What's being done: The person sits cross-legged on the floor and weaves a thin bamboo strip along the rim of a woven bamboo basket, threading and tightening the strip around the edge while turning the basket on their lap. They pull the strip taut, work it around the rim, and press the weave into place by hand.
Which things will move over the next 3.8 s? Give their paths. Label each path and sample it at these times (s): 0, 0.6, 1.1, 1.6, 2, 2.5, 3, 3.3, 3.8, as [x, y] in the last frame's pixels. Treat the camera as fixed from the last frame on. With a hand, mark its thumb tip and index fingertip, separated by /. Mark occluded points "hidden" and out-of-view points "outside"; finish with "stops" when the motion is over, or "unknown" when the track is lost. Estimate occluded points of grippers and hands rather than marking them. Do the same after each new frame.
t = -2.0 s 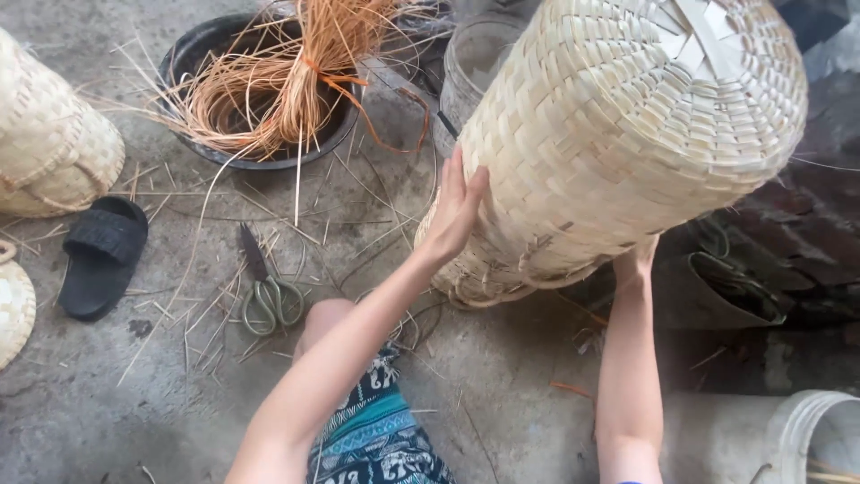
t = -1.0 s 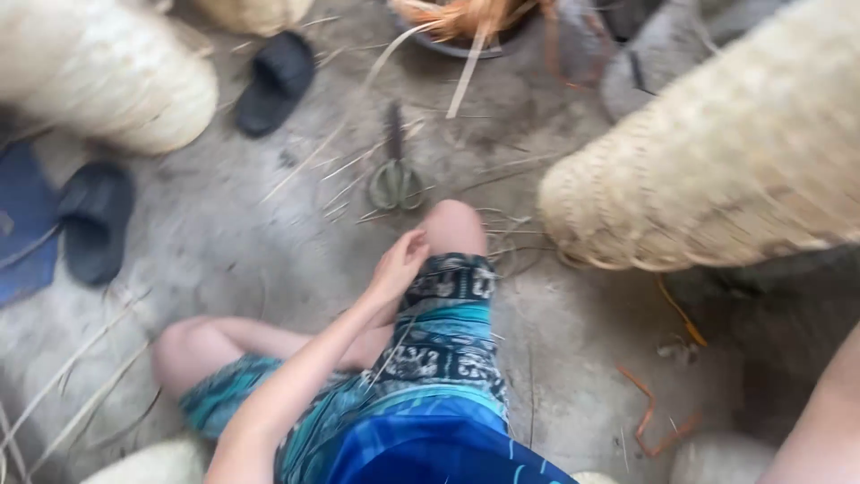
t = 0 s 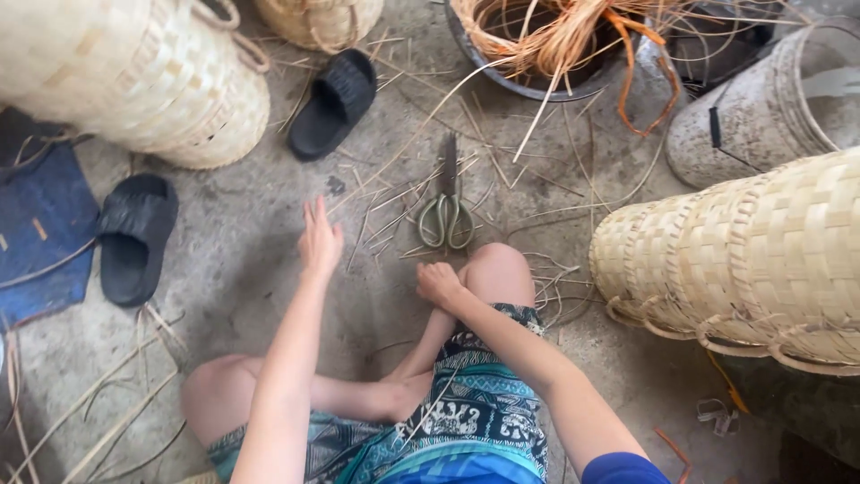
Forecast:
thin bamboo strip: [578, 208] [578, 208] [583, 190] [442, 212] [343, 253] [321, 321] [305, 341] [403, 337] [384, 327]
small metal awl: hidden hidden hidden [486, 216] [455, 277] [412, 364] [413, 345] [414, 332] [416, 307]
left hand: [337, 224]/[318, 195] [342, 218]/[331, 191] [347, 257]/[340, 240] [368, 279]/[380, 267] [344, 286]/[362, 266] [279, 279]/[282, 259] [267, 318]/[220, 293] [375, 352]/[374, 343] [367, 355]/[381, 347]
right hand: [425, 278]/[427, 271] [425, 285]/[426, 285] [496, 189]/[502, 191] [448, 219]/[445, 224] [372, 321]/[369, 326] [366, 389]/[369, 385] [383, 370]/[388, 367] [411, 327]/[403, 325] [419, 311]/[411, 297]

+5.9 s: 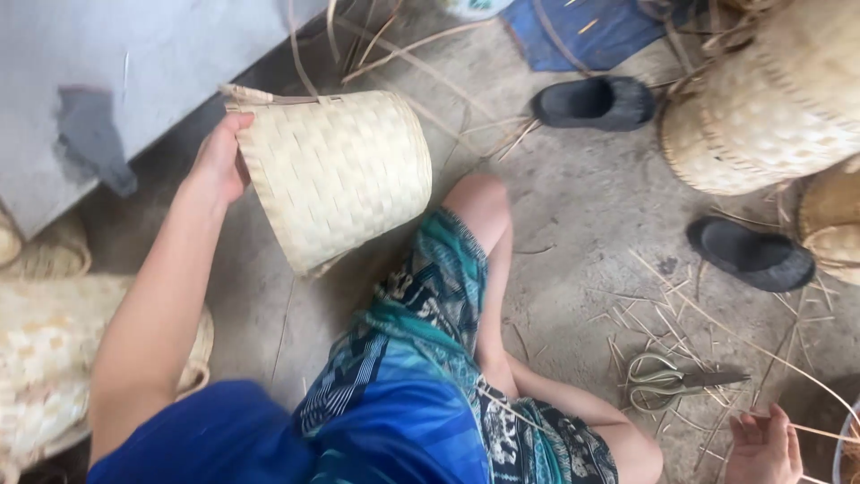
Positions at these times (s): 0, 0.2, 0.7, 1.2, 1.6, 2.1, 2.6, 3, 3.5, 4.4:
woven basket with handles: [336, 175] [453, 114] [726, 364] [746, 409] [736, 412] [774, 415] [704, 341] [721, 354] [715, 327] [735, 406]
thin bamboo strip: hidden hidden outside [849, 443] [859, 413] outside [756, 308] [807, 334] [779, 299] [700, 367]
small metal awl: hidden hidden [778, 402] [717, 361] [693, 352] hidden hidden hidden hidden hidden
left hand: [247, 114]/[272, 117] [375, 107]/[395, 100] [580, 303]/[590, 302] [570, 328]/[570, 328] [666, 292]/[656, 296] [674, 301]/[668, 315] [692, 325]/[671, 319] [712, 368]/[645, 376] [655, 300]/[655, 312] [647, 324]/[645, 324]
right hand: [770, 460]/[768, 443] [774, 446]/[768, 432] [845, 438]/[839, 426] [763, 384]/[755, 376] [728, 359]/[717, 348] [738, 368]/[776, 373] [627, 342]/[631, 337] [633, 360]/[619, 352] outside/[620, 483] [664, 369]/[662, 363]

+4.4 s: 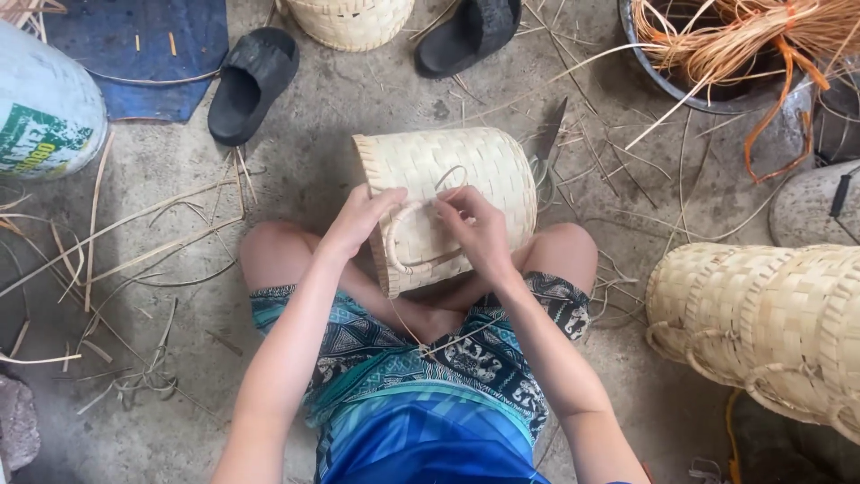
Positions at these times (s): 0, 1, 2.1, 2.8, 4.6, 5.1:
woven basket with handles: [446, 204] [446, 208] [438, 209] [433, 202] [443, 222] [433, 208]
thin bamboo strip: [451, 175] [444, 177] [431, 176] [425, 180] hidden [438, 215]
left hand: [401, 193]/[412, 187] [397, 186]/[409, 186] [391, 183]/[403, 187] [392, 177]/[411, 182] [415, 113]/[432, 116] [407, 90]/[417, 109]
right hand: [438, 208]/[437, 203] [430, 210]/[433, 203] [415, 208]/[420, 200] [412, 208]/[415, 203] unknown

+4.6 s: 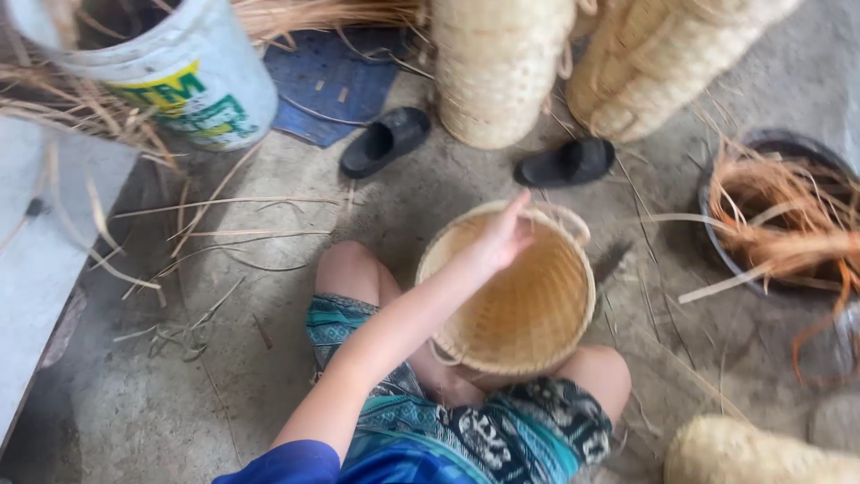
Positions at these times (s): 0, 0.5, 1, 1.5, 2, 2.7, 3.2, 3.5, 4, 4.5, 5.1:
woven basket with handles: [508, 289] [503, 275] [508, 277] [510, 278] [535, 212] [524, 272] [520, 277] [517, 288] [522, 279] [531, 280] [538, 279]
thin bamboo strip: hidden [508, 280] [505, 291] hidden hidden [533, 280] [576, 321] [626, 323] [710, 326] [576, 323] [572, 299]
left hand: [523, 194]/[533, 202] [524, 175]/[521, 194] [526, 179]/[527, 196] [536, 189]/[547, 204] [540, 247]/[536, 259] [520, 257]/[526, 262] [529, 252]/[526, 252] [538, 256]/[523, 241] [514, 275]/[537, 204] [516, 280]/[533, 207] [529, 284]/[541, 207]

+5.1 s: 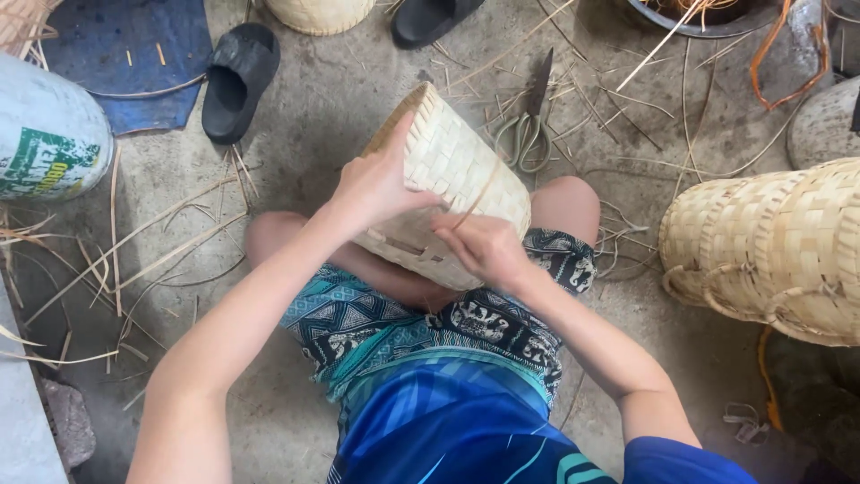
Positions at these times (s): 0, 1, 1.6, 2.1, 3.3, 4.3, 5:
woven basket with handles: [443, 188] [406, 190] [371, 173] [412, 212] stops
thin bamboo strip: [481, 195] [440, 236] [486, 208] hidden [407, 267] [424, 277] [429, 282]
left hand: [437, 198]/[407, 106] [401, 148]/[400, 157] [385, 134]/[376, 140] [406, 166]/[412, 165] [413, 175]/[417, 171] [412, 167]/[415, 163] [412, 165]/[414, 162]
right hand: [444, 231]/[441, 224] [481, 249]/[475, 232] [553, 232]/[545, 227] unknown

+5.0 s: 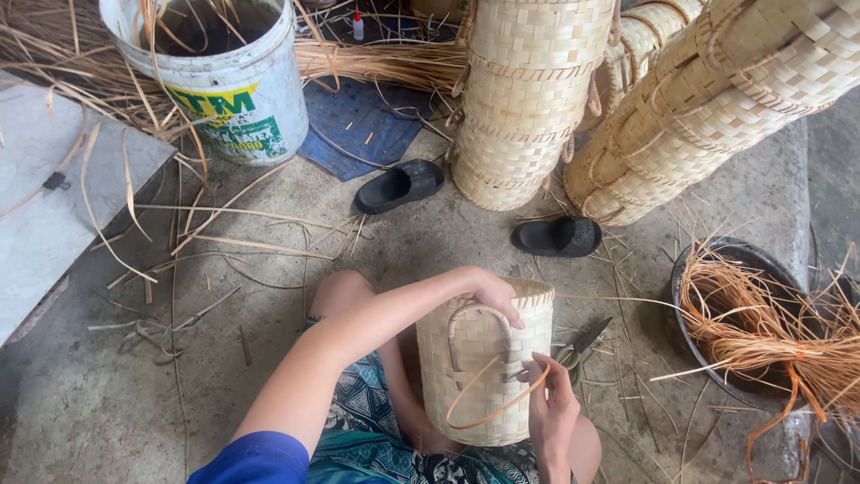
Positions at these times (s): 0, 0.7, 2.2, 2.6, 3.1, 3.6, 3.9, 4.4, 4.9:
thin bamboo strip: [481, 421] [480, 424] [480, 433] [488, 436] [507, 442] [520, 446] [519, 444] [486, 457] [480, 456]
small metal awl: [519, 372] hidden hidden hidden [498, 380] [500, 383] [501, 377] [535, 350] [534, 349]
right hand: [532, 368]/[536, 357] [529, 369]/[533, 357] [520, 370]/[520, 360] [521, 371]/[520, 360] [523, 371]/[520, 363] [526, 373]/[522, 366] [526, 369]/[521, 363] [557, 361]/[559, 352] [552, 357]/[553, 350]

